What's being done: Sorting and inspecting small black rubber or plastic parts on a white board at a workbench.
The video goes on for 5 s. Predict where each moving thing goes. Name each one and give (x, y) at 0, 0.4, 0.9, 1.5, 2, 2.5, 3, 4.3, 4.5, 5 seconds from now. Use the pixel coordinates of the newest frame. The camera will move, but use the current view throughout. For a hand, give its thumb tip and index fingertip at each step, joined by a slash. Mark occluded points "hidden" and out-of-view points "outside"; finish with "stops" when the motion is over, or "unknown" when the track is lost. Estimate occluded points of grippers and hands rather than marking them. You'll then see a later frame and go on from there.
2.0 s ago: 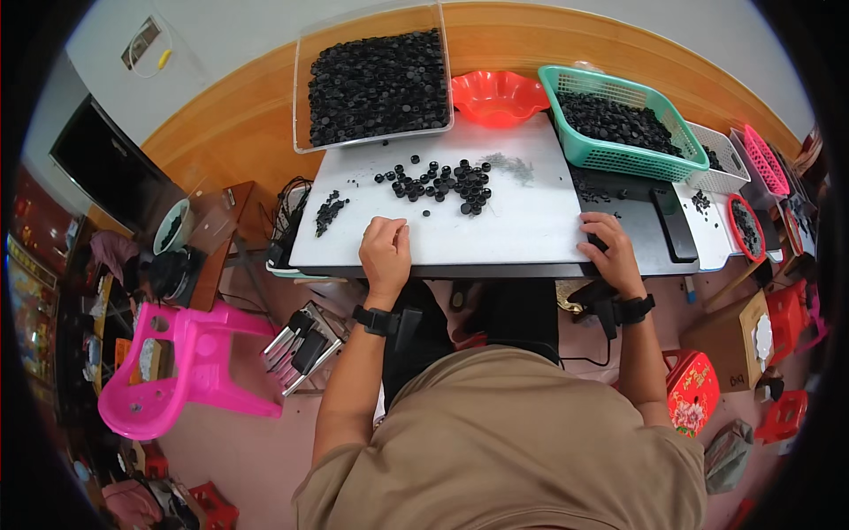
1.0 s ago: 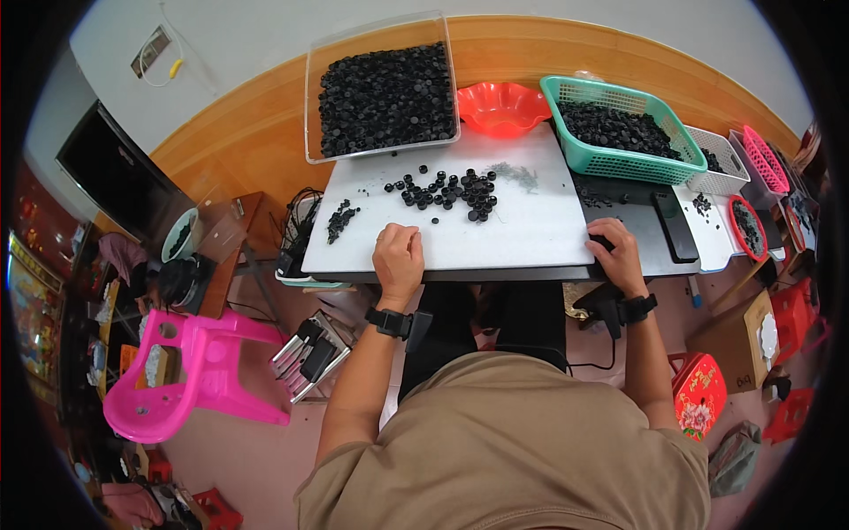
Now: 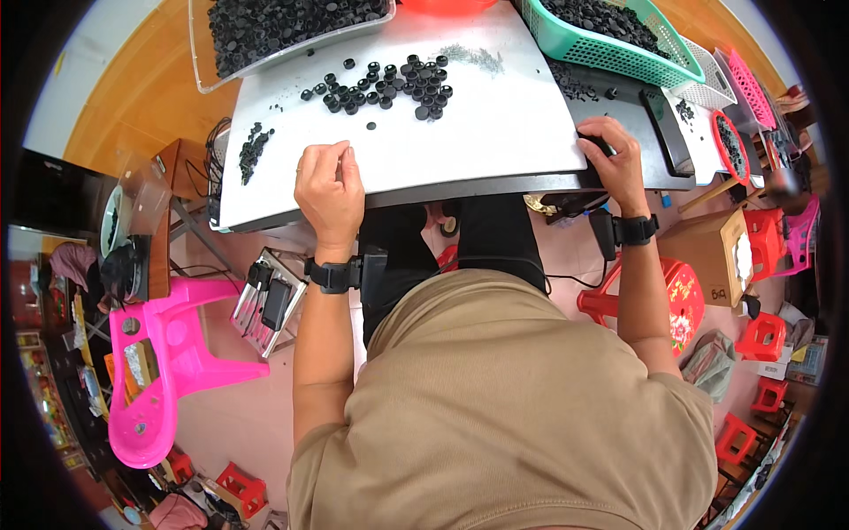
handful of black plastic caps: hidden hidden hidden hidden hidden hidden (318, 2) (316, 50) (331, 81) (330, 84)
right hand: (584, 142)/(587, 131) (584, 141)/(587, 132) (583, 143)/(587, 134) (582, 138)/(587, 132) (583, 145)/(589, 139) outside outside (301, 53)/(308, 33) (325, 81)/(332, 65) (339, 79)/(338, 71)

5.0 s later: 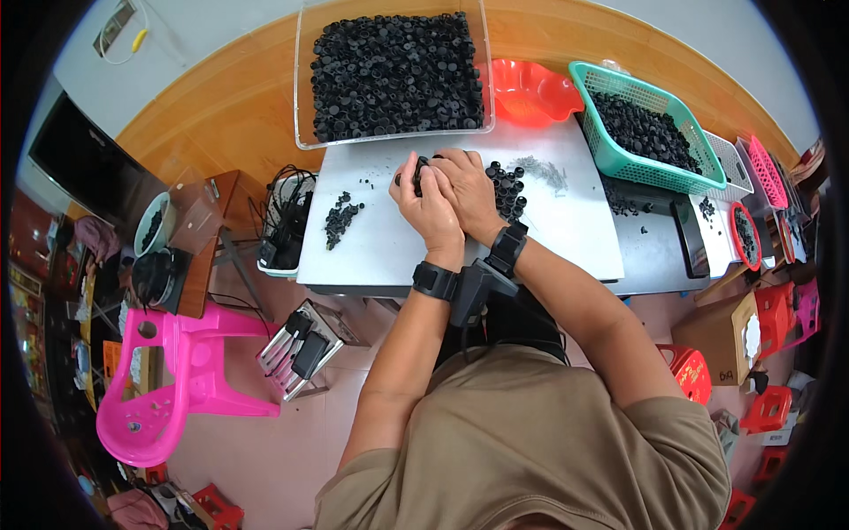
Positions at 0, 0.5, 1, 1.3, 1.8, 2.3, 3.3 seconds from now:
handful of black plastic caps: (424, 176) (435, 196) (433, 196) (437, 192) stops
left hand: (422, 167)/(415, 156) (414, 177)/(404, 159) (386, 223)/(365, 201) (453, 253)/(430, 196) (443, 227)/(406, 178) (407, 220)/(380, 194) (415, 246)/(418, 236)
right hand: (434, 175)/(432, 165) (445, 171)/(428, 158) (477, 199)/(468, 178) (488, 267)/(475, 244) (511, 241)/(502, 222) (577, 219)/(574, 208) (531, 189)/(522, 181)

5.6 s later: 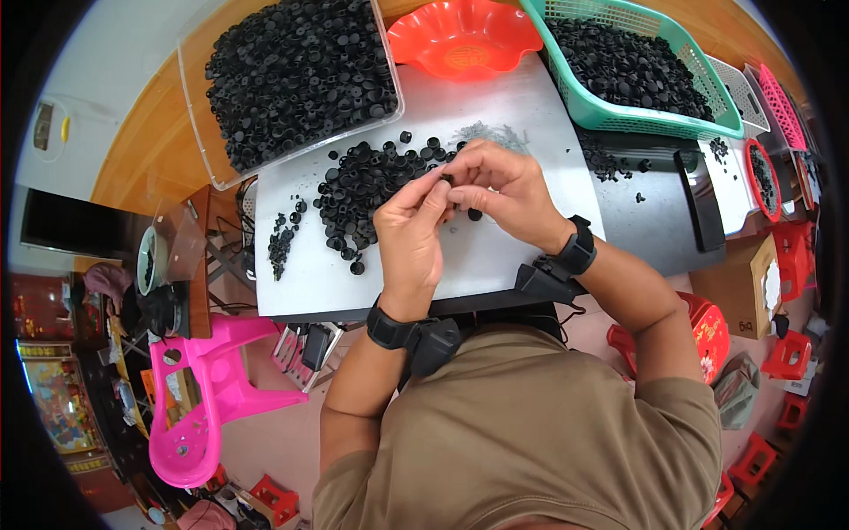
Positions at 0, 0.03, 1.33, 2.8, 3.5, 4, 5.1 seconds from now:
small black plastic cap: (447, 180) (450, 181) (462, 170) (450, 196) stops
left hand: (443, 186)/(445, 167) (445, 186)/(449, 166) (444, 204)/(439, 175) (432, 208)/(425, 186) (434, 211)/(428, 189) stops
right hand: (455, 193)/(452, 185) (457, 190)/(454, 181) (472, 168)/(462, 165) (455, 200)/(450, 192) stops

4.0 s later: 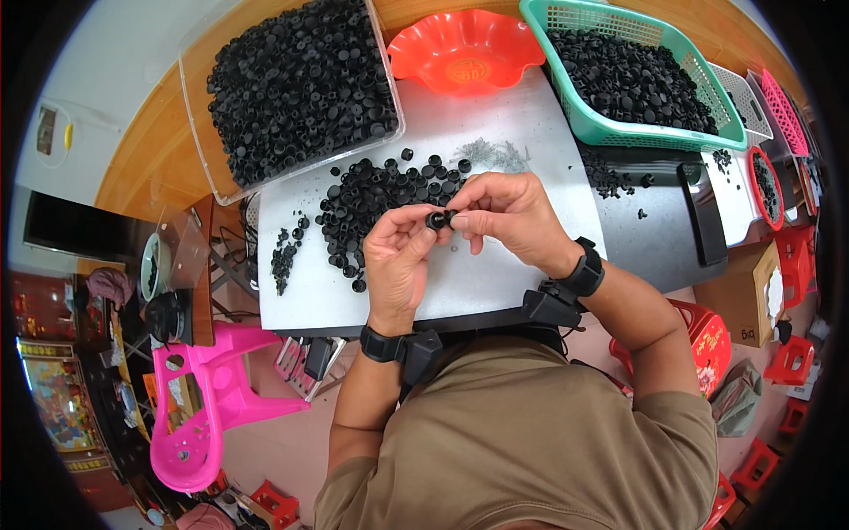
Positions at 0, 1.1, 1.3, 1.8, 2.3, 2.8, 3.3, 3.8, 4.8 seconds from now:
left hand: (433, 230)/(428, 209) (438, 233)/(428, 210) (438, 233)/(429, 211) (441, 232)/(434, 210) (444, 228)/(441, 209) (447, 229)/(447, 211) (440, 227)/(438, 208) (430, 217)/(439, 204) (397, 220)/(419, 215)
right hand: (458, 217)/(453, 212) (457, 223)/(452, 217) (458, 220)/(452, 216) (458, 222)/(458, 217) (459, 217)/(461, 215) (457, 218)/(462, 213) (454, 219)/(456, 208) (457, 217)/(447, 200) (531, 178)/(530, 177)

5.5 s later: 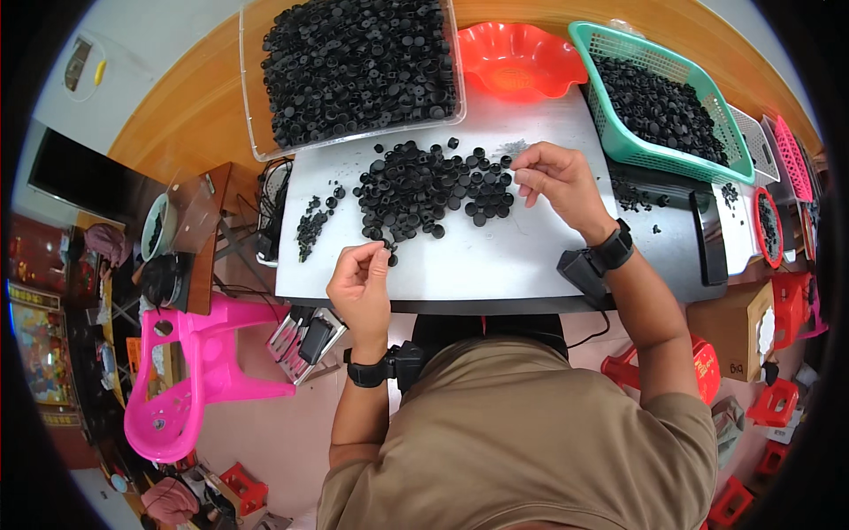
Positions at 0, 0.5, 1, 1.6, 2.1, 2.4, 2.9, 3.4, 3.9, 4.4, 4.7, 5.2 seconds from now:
small black plastic cap: hidden hidden (389, 253) (415, 247) (491, 237) (491, 233) (493, 225) (528, 189) (521, 186) (523, 196) (532, 185) (524, 177)
small black plastic cap: hidden hidden hidden (389, 255) (389, 255) (389, 255) (389, 255) (389, 255) (383, 256) (442, 230) (463, 217) (499, 194)
thin metal pin: (511, 168) (523, 172) (520, 176) (507, 201) (494, 225) (491, 224) hidden hidden hidden hidden hidden hidden
left hand: (381, 250)/(381, 245) (390, 266)/(381, 254) (398, 252)/(391, 242) (422, 244)/(407, 225) (487, 247)/(475, 222) (486, 243)/(476, 222) (492, 234)/(475, 213) (400, 254)/(382, 243) (392, 254)/(381, 250) (461, 231)/(458, 222) (514, 187)/(519, 179) (492, 201)/(494, 179)
right hand: (519, 174)/(515, 170) (527, 176)/(526, 175) (525, 181)/(525, 178) (517, 198)/(514, 195) (505, 229)/(504, 223) (502, 228)/(503, 223) (503, 221)/(488, 211) (537, 182)/(530, 180) (532, 183)/(522, 177) (528, 192)/(520, 190) (538, 183)/(528, 181) (539, 173)/(523, 170)

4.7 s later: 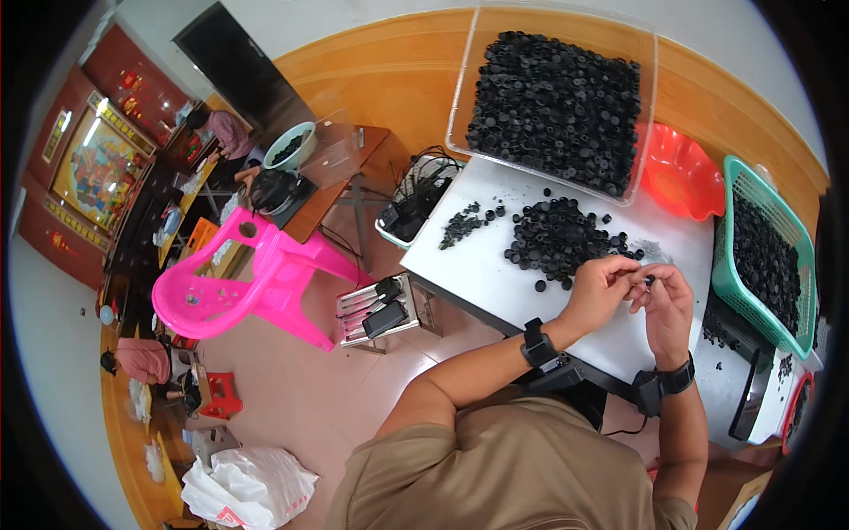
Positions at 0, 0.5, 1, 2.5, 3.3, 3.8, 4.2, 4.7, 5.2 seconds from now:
small black plastic cap: (649, 280) (647, 270) (640, 276) (635, 285) (629, 283) stops
small black plastic cap: (589, 280) (624, 275) stops
left hand: (634, 275)/(640, 270) (614, 278)/(623, 262) (609, 273)/(620, 260) (617, 285)/(624, 268) (618, 283)/(624, 267) (618, 289)/(628, 275) (617, 287)/(625, 275) stops
right hand: (654, 280)/(647, 275) (658, 272)/(648, 265) (645, 283)/(644, 272) (633, 293)/(636, 283) (637, 289)/(636, 283) (632, 291)/(637, 288) (626, 291)/(632, 282) stops

